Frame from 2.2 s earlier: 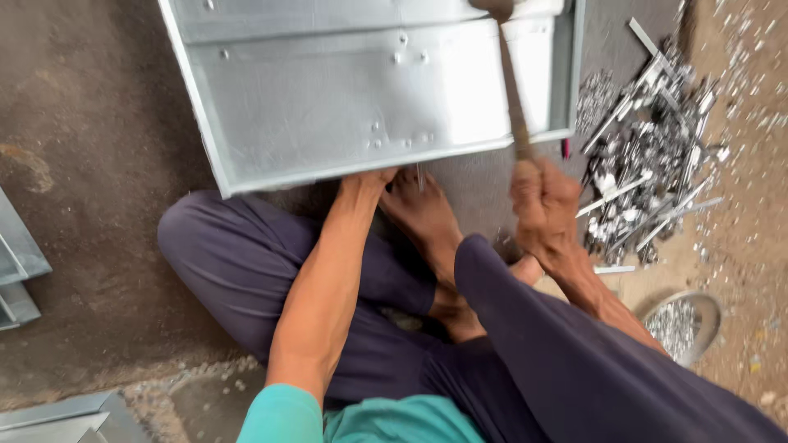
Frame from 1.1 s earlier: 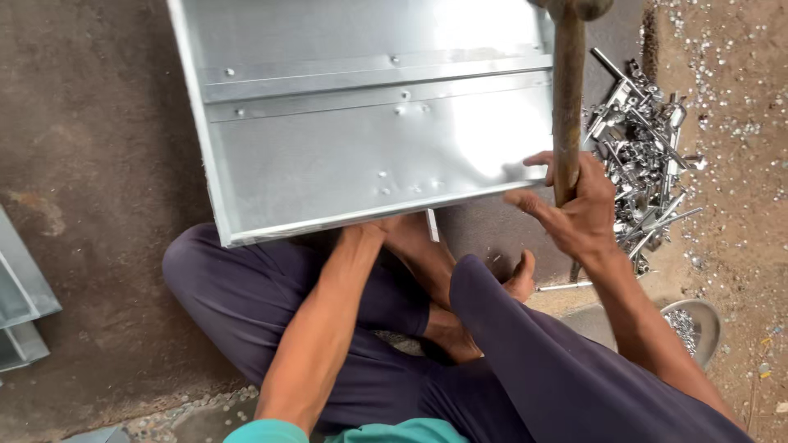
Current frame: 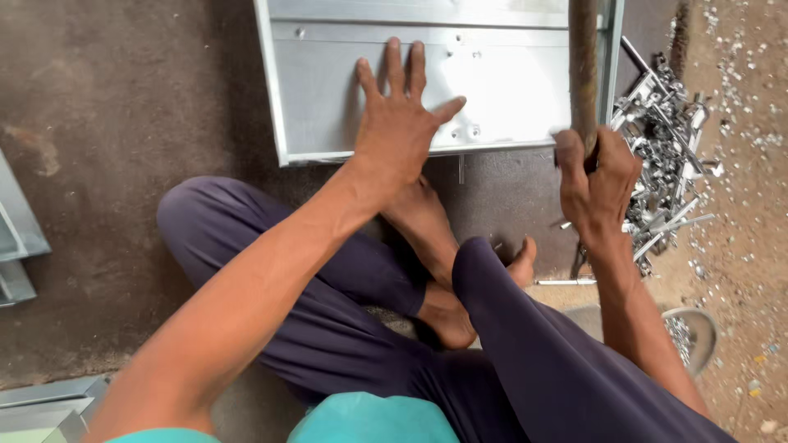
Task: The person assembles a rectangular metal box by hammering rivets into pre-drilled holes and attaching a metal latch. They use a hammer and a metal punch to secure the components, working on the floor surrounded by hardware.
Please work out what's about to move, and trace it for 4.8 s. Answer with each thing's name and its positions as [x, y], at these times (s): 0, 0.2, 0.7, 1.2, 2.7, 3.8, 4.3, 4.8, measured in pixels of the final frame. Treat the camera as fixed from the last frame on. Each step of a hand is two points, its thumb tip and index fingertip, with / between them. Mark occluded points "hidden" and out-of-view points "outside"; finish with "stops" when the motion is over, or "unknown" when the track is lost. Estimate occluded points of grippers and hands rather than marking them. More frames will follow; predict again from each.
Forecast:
ribbed sheet metal door panel: [437, 68] [445, 70] [450, 80] [449, 76] hidden hidden hidden hidden
wooden-handled hammer: [584, 98] [498, 115] [487, 119] [576, 182] [540, 244] stops
flat sheet metal door panel: hidden hidden hidden hidden hidden outside outside [425, 70]
steel anvil block: hidden hidden hidden hidden outside outside outside [342, 307]
left hand: [424, 169]/[462, 109] [408, 147]/[465, 100] [401, 150]/[463, 105] [405, 153]/[462, 104] outside [274, 312]/[280, 298] [429, 272]/[426, 253] [323, 165]/[355, 160]
right hand: [545, 146]/[561, 156] [520, 176]/[510, 184] [515, 170]/[509, 201] [577, 194]/[560, 201] [156, 410]/[146, 393] [297, 1]/outside outside [459, 174]/[471, 168]

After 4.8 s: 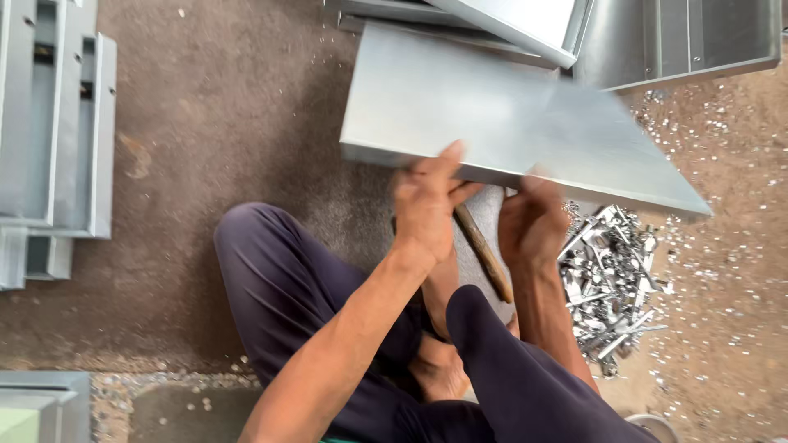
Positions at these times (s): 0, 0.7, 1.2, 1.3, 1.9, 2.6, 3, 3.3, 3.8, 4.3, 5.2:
wooden-handled hammer: [481, 250] [481, 250] [481, 250] [481, 250] [481, 250] [481, 250] [481, 250] [481, 250] [563, 289] [567, 297] [534, 332]
flat sheet metal door panel: [505, 123] [463, 78] [449, 135] [445, 138] [474, 125] stops
steel anvil block: [445, 249] [439, 173] hidden hidden hidden hidden hidden hidden hidden hidden hidden
left hand: [452, 153]/[461, 162] [398, 66]/[396, 67] [387, 198]/[380, 175] [392, 198]/[383, 169] [414, 194]/[416, 199] [573, 264]/[573, 255] [569, 269]/[570, 255] [566, 253]/[563, 242] [549, 244]/[556, 237] [535, 246]/[539, 239] [596, 272]/[584, 267]
right hand: [529, 176]/[534, 177] [446, 201]/[427, 145] [526, 207]/[528, 207] [523, 219]/[523, 220] [590, 277]/[594, 273] [595, 253]/[601, 248] [637, 235]/[640, 232] [623, 234]/[627, 233] [580, 317]/[593, 310] [575, 323]/[577, 308] [596, 311]/[603, 313]

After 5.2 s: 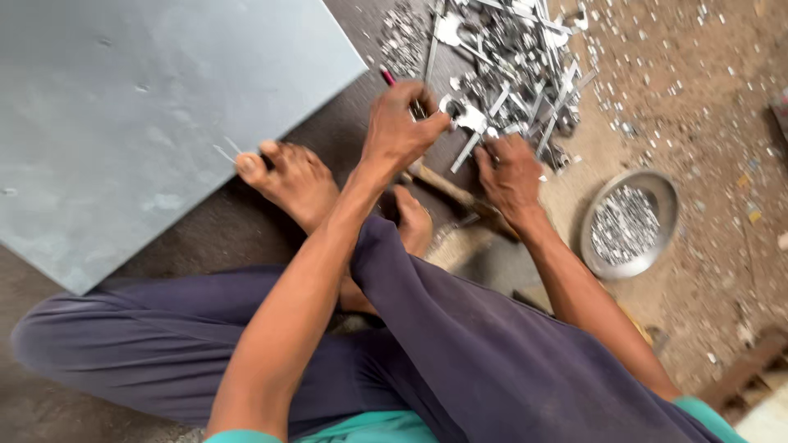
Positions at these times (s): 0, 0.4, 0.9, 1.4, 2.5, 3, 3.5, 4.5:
wooden-handled hammer: [453, 193] [453, 193] [453, 193] [453, 193] hidden [440, 171] [475, 174] [373, 172]
sliding latch bolt with hasp: hidden hidden hidden [356, 146] [304, 76] [291, 86] stops
small metal latch staple: hidden hidden [140, 139] outside outside outside outside hidden
small metal bolt guide bracket: hidden hidden hidden [102, 201] [140, 181] [203, 160] [407, 103] hidden
left hand: [433, 124]/[422, 125] [410, 150]/[409, 157] [178, 135]/[154, 107] [262, 186]/[252, 149] [178, 193]/[143, 176] [245, 158]/[215, 149] [394, 110]/[408, 95] [173, 148]/[148, 129]
right hand: [478, 148]/[487, 144] [502, 150]/[497, 161] [532, 117]/[549, 132] [281, 111]/[316, 127] [283, 124]/[283, 110] [420, 156]/[435, 149] [478, 197]/[488, 181] [371, 142]/[378, 131]

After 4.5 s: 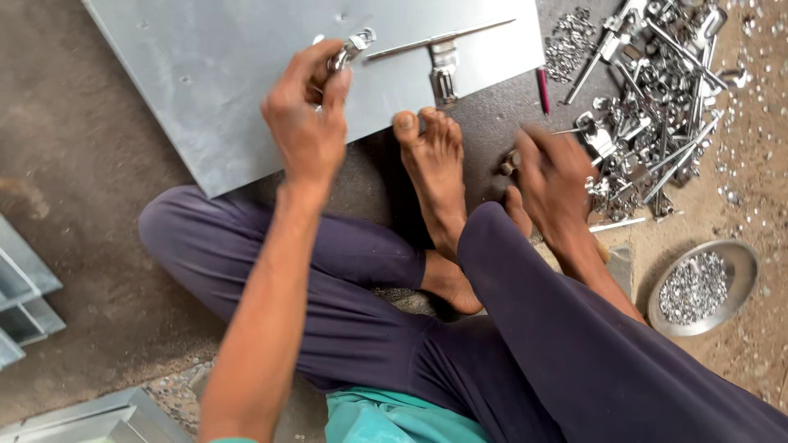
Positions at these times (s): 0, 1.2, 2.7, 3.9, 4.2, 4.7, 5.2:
wooden-handled hammer: [515, 167] [476, 201] stops
sliding latch bolt with hasp: [443, 49] [446, 99] [413, 185] [372, 71] [357, 82] stops
small metal latch staple: hidden hidden hidden [381, 112] [374, 90] [381, 81] [384, 81]
small metal bolt guide bracket: hidden [422, 110] [403, 205] [339, 91] [346, 111] [357, 109] [356, 103]
small metal bolt guide bracket: [353, 47] [354, 51] [349, 105] [370, 41] [340, 60] stops
left hand: [355, 67]/[347, 39] [361, 65]/[355, 35] [345, 99]/[358, 92] [367, 155]/[360, 127] [338, 124]/[331, 101] [345, 118]/[339, 104] [345, 118]/[341, 105]
right hand: [519, 137]/[527, 130] [480, 113]/[463, 118] [449, 162]/[430, 165] [405, 106]/[390, 82] [377, 81]/[367, 62] [390, 99]/[368, 71] [392, 95]/[373, 67]

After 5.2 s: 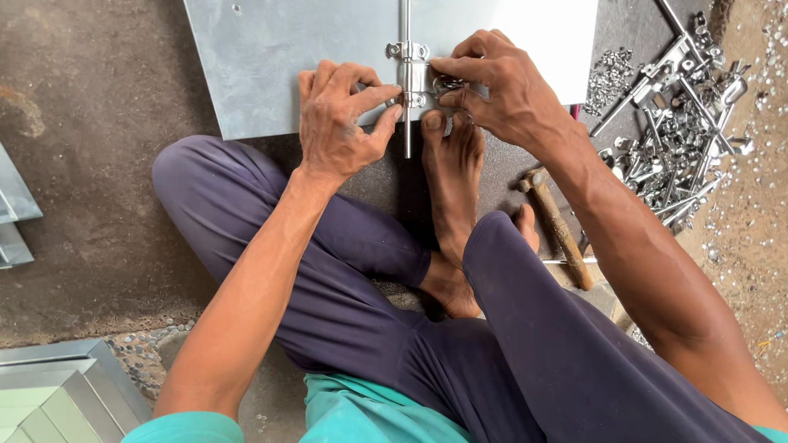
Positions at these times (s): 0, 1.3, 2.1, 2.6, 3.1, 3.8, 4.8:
pink marker pen: [575, 112] hidden [454, 111] [416, 115] [401, 117] [425, 14] [470, 20]
sliding latch bolt with hasp: [412, 79] [402, 82] [378, 99] [371, 100] [371, 100] [364, 99] [373, 97]
small metal bolt guide bracket: [411, 100] [394, 111] stops
small metal bolt guide bracket: [406, 50] [384, 19] [393, 19] stops
left hand: [396, 112]/[396, 98] [395, 46]/[361, 10] [406, 94]/[379, 8] [407, 84]/[372, 22] [409, 81]/[375, 32] [410, 91]/outside [407, 91]/outside
right hand: [447, 100]/[436, 67] [538, 82]/[543, 73] [460, 110]/[458, 100] [418, 119]/[416, 103] [407, 119]/[401, 106] [427, 12]/[423, 1] [460, 24]/[457, 21]

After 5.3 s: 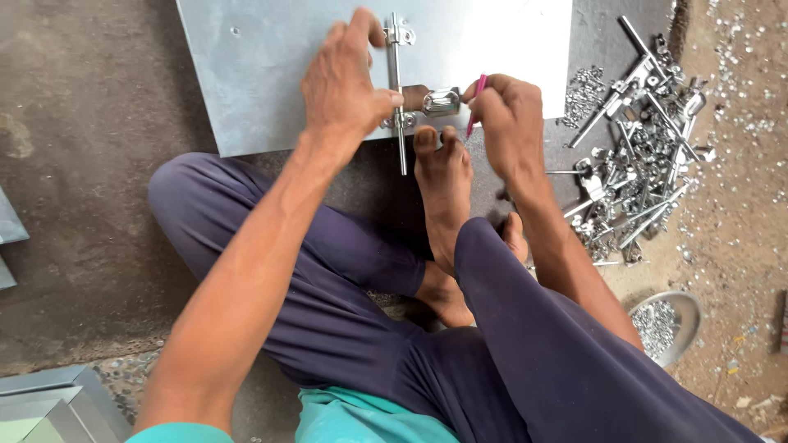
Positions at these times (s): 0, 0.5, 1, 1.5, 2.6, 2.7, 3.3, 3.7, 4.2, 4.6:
wooden-handled hammer: [465, 197] [465, 197] [465, 197] [465, 197] [465, 197] [465, 197] [465, 197] [571, 205] [566, 219] [566, 219]
flat sheet metal door panel: [382, 62] [382, 62] [382, 62] [382, 62] [404, 64] [396, 59] [378, 65] [401, 46] stops
pink marker pen: [475, 103] [467, 116] [450, 115] [457, 96] [455, 135] stops
sliding latch bolt with hasp: [404, 97] [395, 96] [393, 99] [395, 96] [169, 60] stops
small metal latch staple: [441, 102] [437, 99] [433, 99] [435, 97] [509, 133] stops
small metal bolt guide bracket: [396, 36] [171, 4] stops
thin metal punch: [563, 172] [563, 172] [563, 172] [563, 172] [563, 172] [563, 172] [563, 172] [563, 172] [593, 164] [578, 168]
left hand: [398, 93]/[373, 44] [427, 110]/[424, 84] [431, 111]/[429, 88] [426, 111]/[425, 85] [318, 103]/[357, 120] [310, 75]/[330, 83] [324, 101]/[343, 102] [502, 181]/[503, 173] [554, 169]/[560, 157] [535, 171]/[542, 166]
right hand: [468, 91]/[456, 100] [465, 111]/[465, 101] [448, 113]/[448, 100] [459, 104]/[462, 93] [546, 111]/[545, 126] [566, 92]/[563, 123] [550, 100]/[543, 105] [550, 238]/[551, 229] [590, 177]/[598, 169] [588, 177]/[594, 161]

